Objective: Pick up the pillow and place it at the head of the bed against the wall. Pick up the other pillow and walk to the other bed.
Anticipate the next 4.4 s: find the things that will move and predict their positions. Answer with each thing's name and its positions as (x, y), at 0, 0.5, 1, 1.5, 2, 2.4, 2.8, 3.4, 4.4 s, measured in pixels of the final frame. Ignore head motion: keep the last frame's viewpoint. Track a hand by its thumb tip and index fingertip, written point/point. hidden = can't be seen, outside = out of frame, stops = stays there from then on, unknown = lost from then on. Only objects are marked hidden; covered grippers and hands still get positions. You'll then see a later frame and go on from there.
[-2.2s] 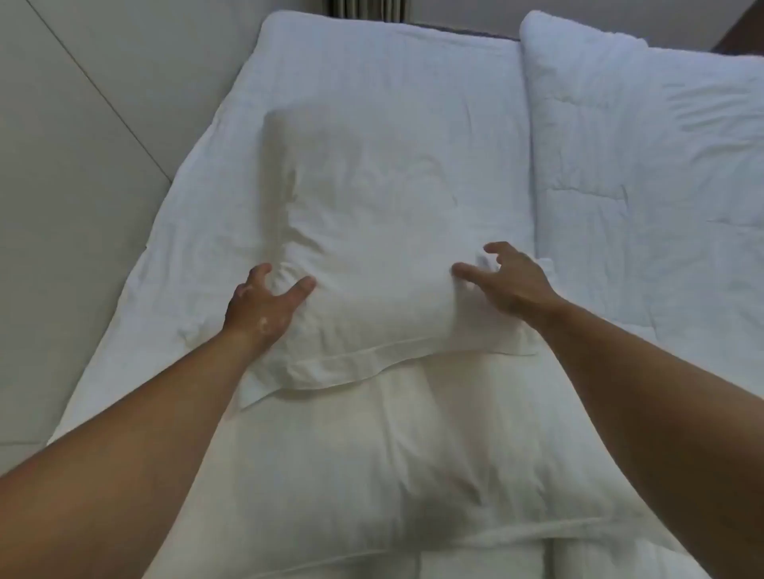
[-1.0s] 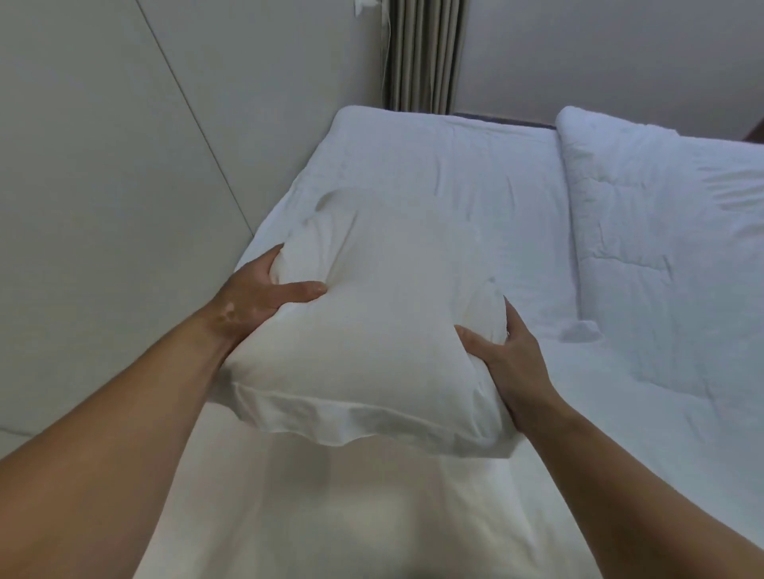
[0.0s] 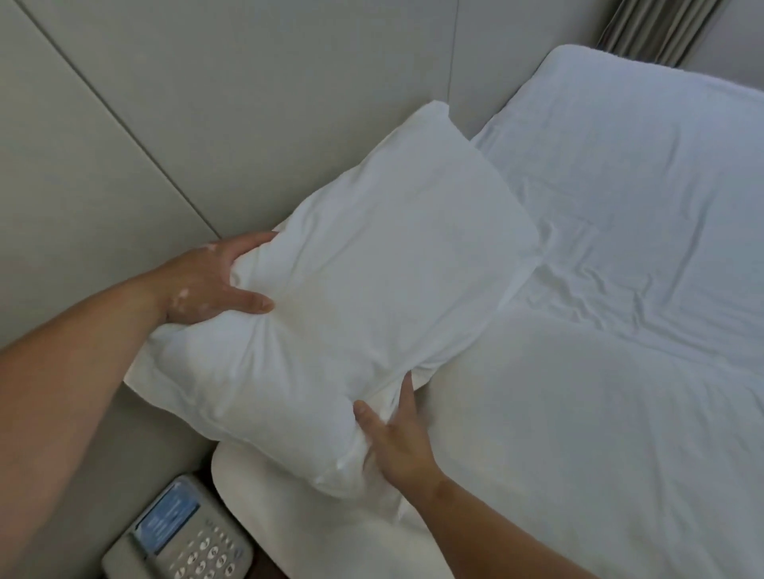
white pillow: (352, 298) (348, 323) (348, 336) (305, 330) (299, 324) (288, 334) (289, 345) (294, 339) (333, 292)
left hand: (279, 307)/(286, 237) (285, 305)/(256, 264) (286, 350)/(269, 294) (214, 318)/(199, 258) (214, 364)/(167, 294) (180, 362)/(143, 291) (181, 371)/(149, 320) (197, 368)/(154, 323) (507, 429)/(462, 383)
right hand: (355, 406)/(386, 359) (372, 251)/(372, 206) (380, 279)/(340, 220) (339, 233)/(349, 220) (379, 248)/(332, 172) (364, 213)/(359, 195) (362, 229)/(354, 196) (373, 220)/(349, 168) (744, 549)/outside

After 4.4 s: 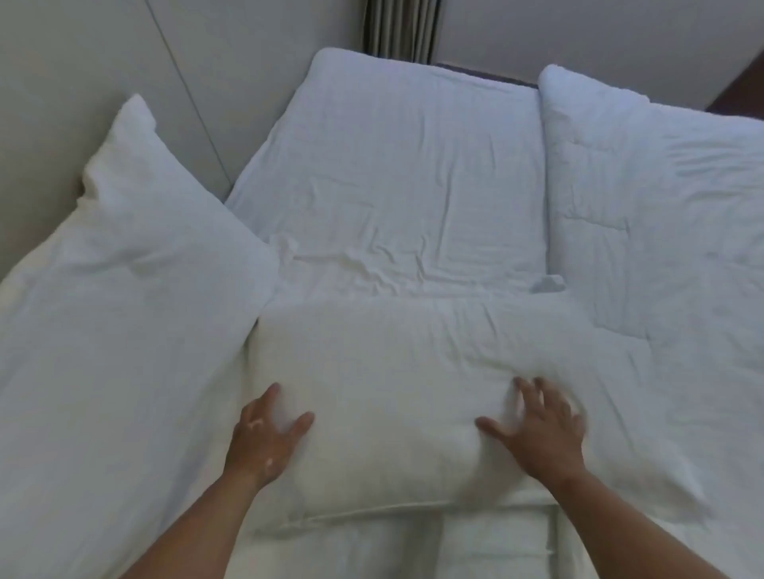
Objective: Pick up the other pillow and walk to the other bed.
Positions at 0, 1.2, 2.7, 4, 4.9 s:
white pillow: (442, 406) (456, 463) hidden hidden outside
left hand: (310, 412)/(274, 387) (331, 440)/(306, 415) outside outside outside
right hand: (478, 420)/(519, 380) (571, 438)/(593, 431) unknown

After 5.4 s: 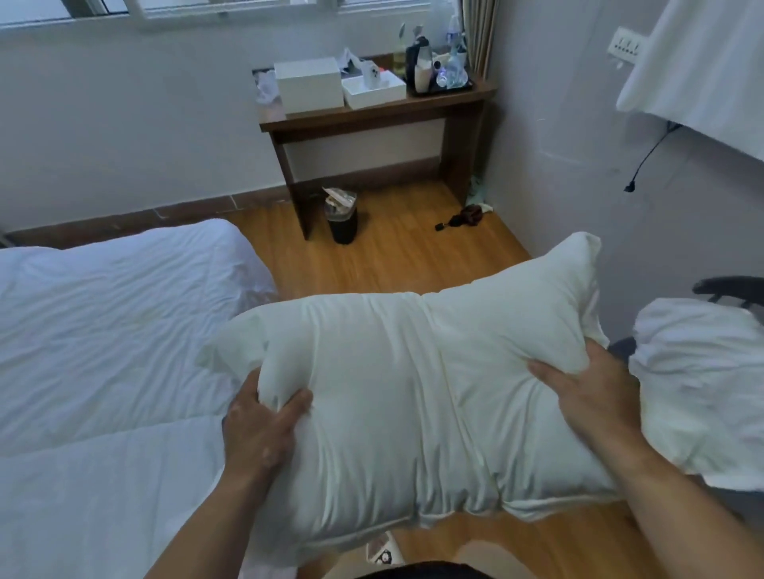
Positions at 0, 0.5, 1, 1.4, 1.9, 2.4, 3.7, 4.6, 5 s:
white pillow: (430, 406) (359, 223) (300, 159) (243, 117) (186, 84) (119, 85) outside outside outside
left hand: (308, 388)/(278, 365) (275, 223)/(249, 222) (234, 164)/(210, 168) (182, 121)/(161, 131) (134, 96)/(112, 106) (74, 98)/(52, 109) outside outside outside
right hand: (526, 359)/(555, 342) (414, 186)/(432, 180) (338, 119)/(350, 116) (277, 84)/(291, 83) (207, 56)/(216, 55) (134, 59)/(141, 57) outside outside outside

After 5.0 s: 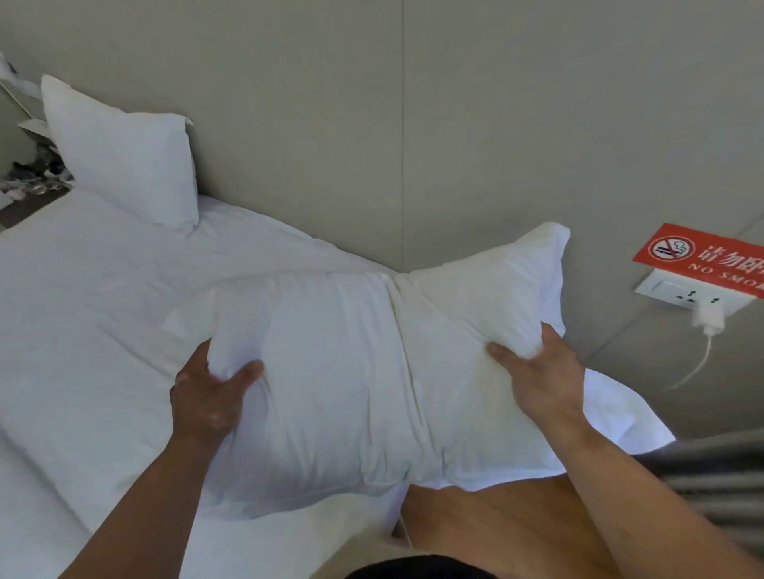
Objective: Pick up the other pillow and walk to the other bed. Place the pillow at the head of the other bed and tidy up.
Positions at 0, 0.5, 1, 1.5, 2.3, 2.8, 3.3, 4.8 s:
white pillow: (388, 382) (345, 318) (354, 327) (351, 323) (353, 290) (360, 250) (355, 238) (352, 229)
left hand: (263, 359)/(231, 345) (262, 288)/(237, 276) (271, 305)/(255, 280) (300, 287)/(307, 274) (298, 255)/(302, 245) (310, 212)/(312, 189) (300, 200)/(300, 184) (318, 186)/(303, 167)
right hand: (495, 340)/(516, 328) (420, 305)/(439, 308) (418, 327)/(459, 298) (387, 299)/(404, 281) (387, 272)/(407, 269) (387, 241)/(412, 229) (395, 236)/(414, 226) (396, 251)/(388, 219)

